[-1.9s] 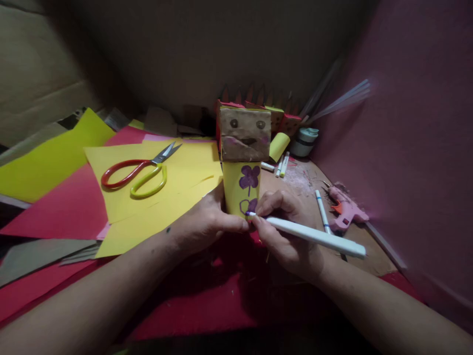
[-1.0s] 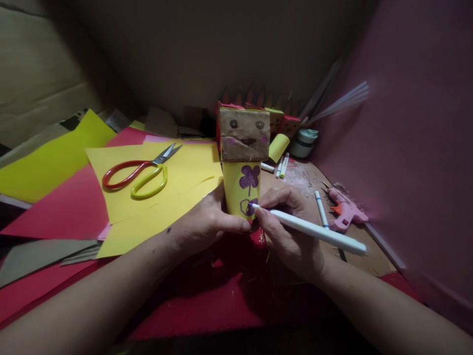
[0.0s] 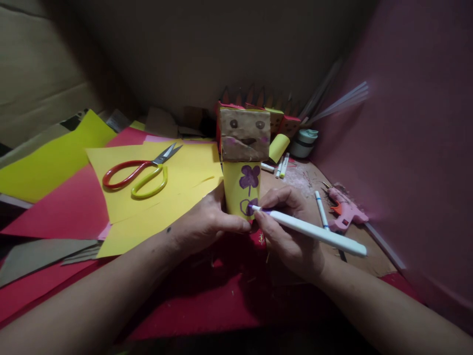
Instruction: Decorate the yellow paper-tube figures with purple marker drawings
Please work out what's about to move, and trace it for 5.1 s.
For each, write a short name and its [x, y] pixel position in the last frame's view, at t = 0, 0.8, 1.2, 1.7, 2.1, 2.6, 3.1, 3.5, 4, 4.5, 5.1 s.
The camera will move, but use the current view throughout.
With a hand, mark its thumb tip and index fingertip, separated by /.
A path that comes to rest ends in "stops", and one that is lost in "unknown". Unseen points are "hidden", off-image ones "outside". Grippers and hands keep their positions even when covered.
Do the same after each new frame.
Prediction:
right hand: [254, 215]/[264, 214] [255, 211]/[264, 209] [253, 212]/[262, 211] [248, 215]/[259, 213] [253, 212]/[262, 211] [250, 215]/[259, 213] [249, 219]/[257, 216] [249, 218]/[258, 218] [251, 219]/[259, 223] [252, 220]/[262, 223] [252, 217]/[262, 217]

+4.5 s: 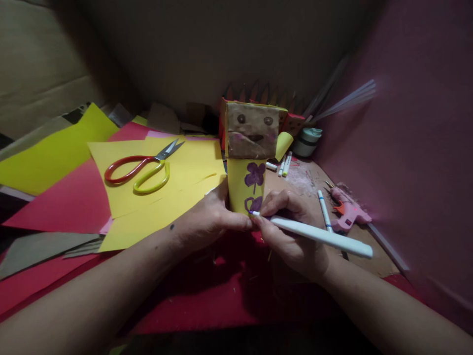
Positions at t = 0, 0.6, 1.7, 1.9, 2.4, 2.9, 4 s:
right hand: [255, 218]/[266, 220] [256, 215]/[266, 215] [259, 207]/[272, 209] [260, 208]/[272, 211] [258, 209]/[269, 211] [258, 211]/[268, 214] [255, 218]/[266, 219]

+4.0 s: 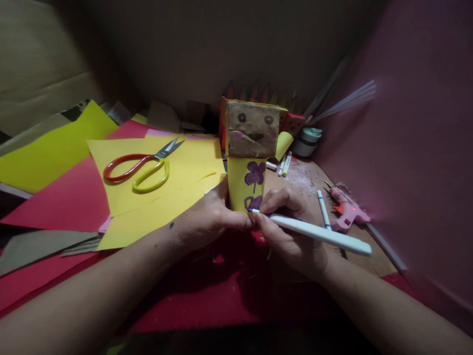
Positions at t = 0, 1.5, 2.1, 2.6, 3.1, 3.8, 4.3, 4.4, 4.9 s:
white marker with purple tip: [310, 230] [309, 226] [310, 226] [311, 225] [312, 225] [312, 227] [311, 226] [311, 225] [318, 220]
right hand: [254, 217]/[266, 218] [254, 210]/[263, 209] [255, 210]/[263, 209] [258, 206]/[268, 209] [258, 208]/[267, 211] [255, 213]/[265, 214] [256, 209]/[267, 210] [257, 209]/[267, 211] [262, 208]/[274, 212]

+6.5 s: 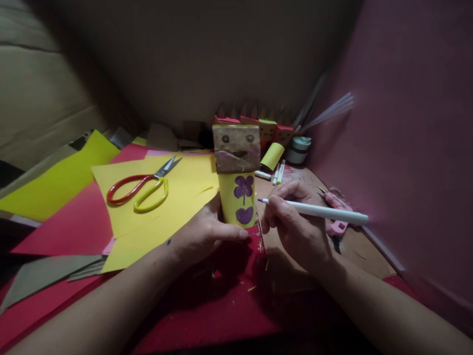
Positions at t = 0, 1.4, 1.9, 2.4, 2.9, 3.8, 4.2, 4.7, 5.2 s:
yellow paper-tube figure with cardboard head and purple flower: [237, 175] [237, 179] [237, 179] [234, 174] [241, 183] [231, 171] [227, 166] stops
white marker with purple tip: [313, 210] [295, 204] [287, 211] [287, 214] [272, 216] [287, 214] [287, 219] [283, 221] [286, 229]
left hand: [256, 234]/[253, 204] [257, 234]/[248, 200] [257, 233]/[250, 198] [255, 231]/[252, 203] [256, 236]/[254, 202] [250, 232]/[251, 202] [244, 225]/[248, 198] [242, 224]/[245, 189] [249, 228]/[246, 198]
right hand: [269, 196]/[277, 203] [267, 195]/[271, 185] [262, 199]/[267, 187] [262, 197]/[268, 186] [240, 209]/[257, 188] [262, 192]/[268, 187] [262, 197]/[266, 191] [257, 199]/[265, 193] [260, 200]/[270, 199]

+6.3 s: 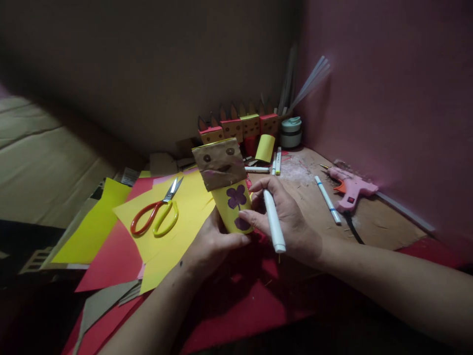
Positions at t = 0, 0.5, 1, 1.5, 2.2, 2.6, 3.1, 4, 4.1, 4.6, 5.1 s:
yellow paper-tube figure with cardboard head and purple flower: [227, 186] [222, 184] [224, 185] [224, 190] [209, 181] [211, 178] [210, 177] [212, 178] [212, 177] [215, 178] [217, 179]
white marker with purple tip: [273, 219] [278, 214] [275, 229] [263, 237] [283, 199] [282, 202] [316, 218] [301, 223] [299, 223] [294, 238] [290, 239]
left hand: [256, 237]/[248, 202] [254, 234]/[247, 205] [256, 233]/[246, 206] [259, 225]/[239, 199] [249, 220]/[241, 210] [246, 227]/[240, 193] [244, 222]/[241, 199] [246, 226]/[243, 199] [246, 228]/[240, 199] [247, 230]/[240, 200] [251, 231]/[242, 200]
right hand: [240, 214]/[251, 197] [254, 205]/[256, 193] [244, 213]/[252, 196] [249, 213]/[244, 209] [266, 186]/[270, 179] [255, 193]/[264, 183] [262, 197]/[248, 203] [255, 217]/[253, 210] [251, 219]/[259, 217] [243, 233]/[250, 226] [242, 233]/[249, 227]

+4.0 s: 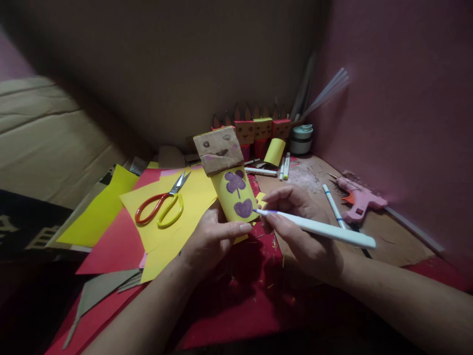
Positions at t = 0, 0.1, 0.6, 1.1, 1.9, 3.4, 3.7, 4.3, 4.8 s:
white marker with purple tip: [315, 227] [313, 227] [305, 241] [301, 242] [301, 240] [310, 235] [314, 228] [314, 226] [310, 230]
right hand: [267, 216]/[266, 209] [262, 218]/[271, 217] [252, 231]/[260, 225] [251, 232]/[259, 226] [256, 229]/[261, 226] [264, 226]/[270, 229] [264, 221]/[275, 226] [262, 219]/[274, 223] [261, 224]/[272, 227]

